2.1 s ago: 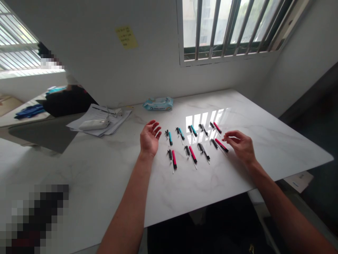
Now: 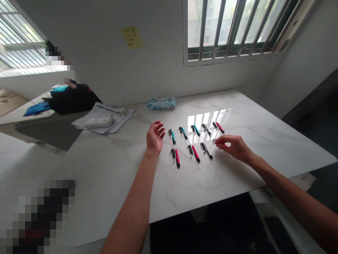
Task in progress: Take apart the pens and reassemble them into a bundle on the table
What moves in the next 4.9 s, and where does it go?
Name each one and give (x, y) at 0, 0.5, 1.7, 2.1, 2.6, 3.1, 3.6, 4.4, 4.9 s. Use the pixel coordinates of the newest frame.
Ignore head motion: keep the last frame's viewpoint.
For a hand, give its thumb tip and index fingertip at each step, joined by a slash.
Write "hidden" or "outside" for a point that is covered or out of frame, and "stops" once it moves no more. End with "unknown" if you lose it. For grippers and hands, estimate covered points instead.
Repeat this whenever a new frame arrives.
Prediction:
black pen top with clip: (171, 132) (171, 132) (171, 132) (171, 132) (171, 132) (171, 132) (171, 132) (171, 132) (161, 128)
left hand: (158, 125)/(159, 122) (158, 125)/(159, 122) (158, 125)/(159, 122) (158, 125)/(159, 122) (158, 126)/(159, 123) (164, 129)/(163, 126) (164, 134)/(164, 131) (160, 133)/(162, 130) (163, 128)/(162, 125)
right hand: (217, 145)/(215, 145) (214, 149)/(211, 149) (224, 145)/(221, 143) (218, 143)/(217, 142) (216, 146)/(215, 147) (213, 142)/(212, 143) (189, 128)/(184, 125) (168, 133)/(164, 128) (161, 124)/(161, 123)

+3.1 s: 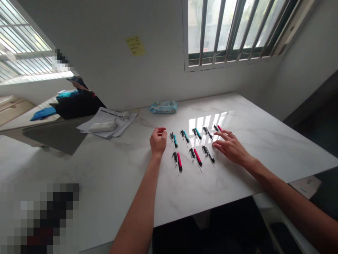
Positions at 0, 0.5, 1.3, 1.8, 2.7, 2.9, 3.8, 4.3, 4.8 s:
black pen top with clip: (172, 135) (172, 135) (172, 135) (163, 132) (159, 132) stops
right hand: (215, 145)/(214, 147) (191, 132)/(186, 128) (170, 136)/(166, 131) (163, 128)/(164, 126) (165, 128)/(164, 125) (166, 128)/(165, 125) (165, 130)/(164, 129) (165, 129)/(167, 131) (166, 130)/(167, 131)

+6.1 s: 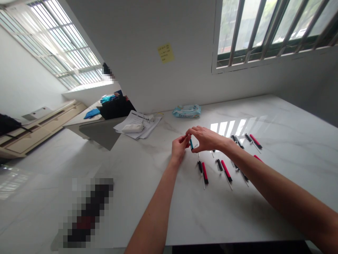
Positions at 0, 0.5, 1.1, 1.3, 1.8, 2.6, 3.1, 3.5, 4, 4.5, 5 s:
teal pen barrel with black grip: (191, 144) (186, 139) (184, 139) (188, 138) (191, 138) (190, 137) (187, 137) (186, 137) (192, 138) (193, 139) (189, 136)
black pen top with clip: (184, 139) (180, 132) (181, 133) (187, 133) (191, 134) (189, 133) (186, 132) (183, 132) (190, 134) (191, 135) (185, 133)
thin white ink refill: (199, 155) (199, 155) (199, 155) (199, 155) (199, 155) (199, 155) (199, 152) (195, 138) (204, 118) (197, 126) (187, 131)
left hand: (191, 135)/(190, 136) (184, 131)/(183, 132) (185, 134)/(185, 132) (190, 136)/(190, 132) (194, 137)/(191, 135) (193, 136)/(189, 132) (190, 135)/(187, 132) (188, 135)/(185, 132) (194, 138)/(192, 134) (196, 139)/(194, 134) (190, 136)/(186, 132)
right hand: (193, 150)/(187, 137) (197, 147)/(196, 144) (196, 137)/(194, 137) (197, 134)/(194, 133) (196, 131)/(195, 131) (198, 133)/(195, 133) (200, 146)/(198, 150) (196, 138)/(194, 139) (197, 120)/(195, 119) (192, 129)/(193, 131) (198, 142)/(195, 142)

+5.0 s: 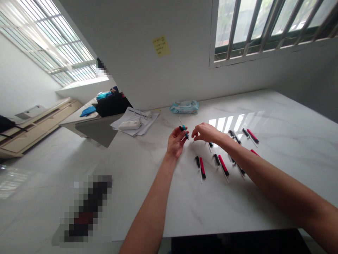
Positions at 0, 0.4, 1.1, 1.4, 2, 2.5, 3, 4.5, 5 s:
teal pen barrel with black grip: (185, 132) (186, 134) (188, 133) (189, 133) (188, 135) (184, 134) (186, 135) (204, 142) (207, 147)
black pen top with clip: (182, 128) (186, 130) (188, 132) (189, 132) (191, 131) (205, 117) (203, 122) (218, 138) (219, 143)
thin white ink refill: (182, 126) (191, 124) (196, 124) (195, 126) (197, 126) (194, 127) (196, 128) hidden hidden
left hand: (187, 132)/(183, 128) (190, 134)/(187, 130) (192, 135)/(189, 131) (192, 135)/(189, 131) (195, 136)/(191, 130) (189, 135)/(188, 132) (190, 136)/(190, 133) (209, 143)/(211, 141) (213, 147)/(215, 144)
right hand: (195, 138)/(193, 138) (198, 129)/(196, 130) (199, 118)/(197, 116) (197, 124)/(195, 121) (192, 132)/(191, 130) (204, 119)/(202, 118) (204, 124)/(199, 124) (218, 140)/(218, 140) (221, 145)/(217, 140)

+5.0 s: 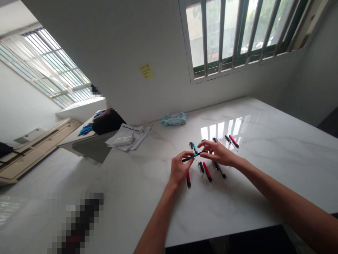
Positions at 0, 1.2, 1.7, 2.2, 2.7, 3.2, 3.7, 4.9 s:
teal pen barrel with black grip: (189, 158) (189, 157) (189, 157) (191, 156) (190, 153) (168, 154) (167, 153) hidden
black pen top with clip: (200, 153) (202, 152) (201, 153) (202, 153) (200, 150) (172, 147) (168, 148) (167, 148)
left hand: (194, 157)/(196, 155) (194, 157)/(194, 153) (194, 157)/(194, 154) (193, 157)/(195, 155) (191, 156)/(194, 152) (169, 154)/(169, 150) (167, 155)/(169, 151) (174, 152)/(176, 149)
right hand: (201, 155)/(198, 150) (200, 156)/(202, 155) (200, 154)/(204, 157) (199, 153)/(203, 157) (198, 152)/(199, 152) (202, 153)/(199, 152) (198, 148)/(191, 140) (190, 143)/(187, 141)

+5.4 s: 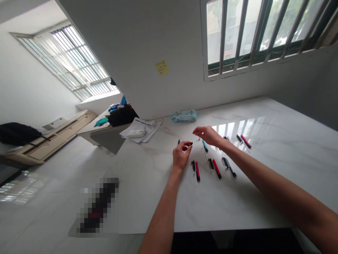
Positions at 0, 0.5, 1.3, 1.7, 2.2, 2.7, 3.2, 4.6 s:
right hand: (195, 134)/(193, 135) (201, 138)/(196, 139) (195, 139)/(190, 136) (193, 142)/(189, 139) (192, 141)/(190, 139) (192, 143)/(190, 140) (192, 144)/(191, 143) (191, 141)/(193, 144)

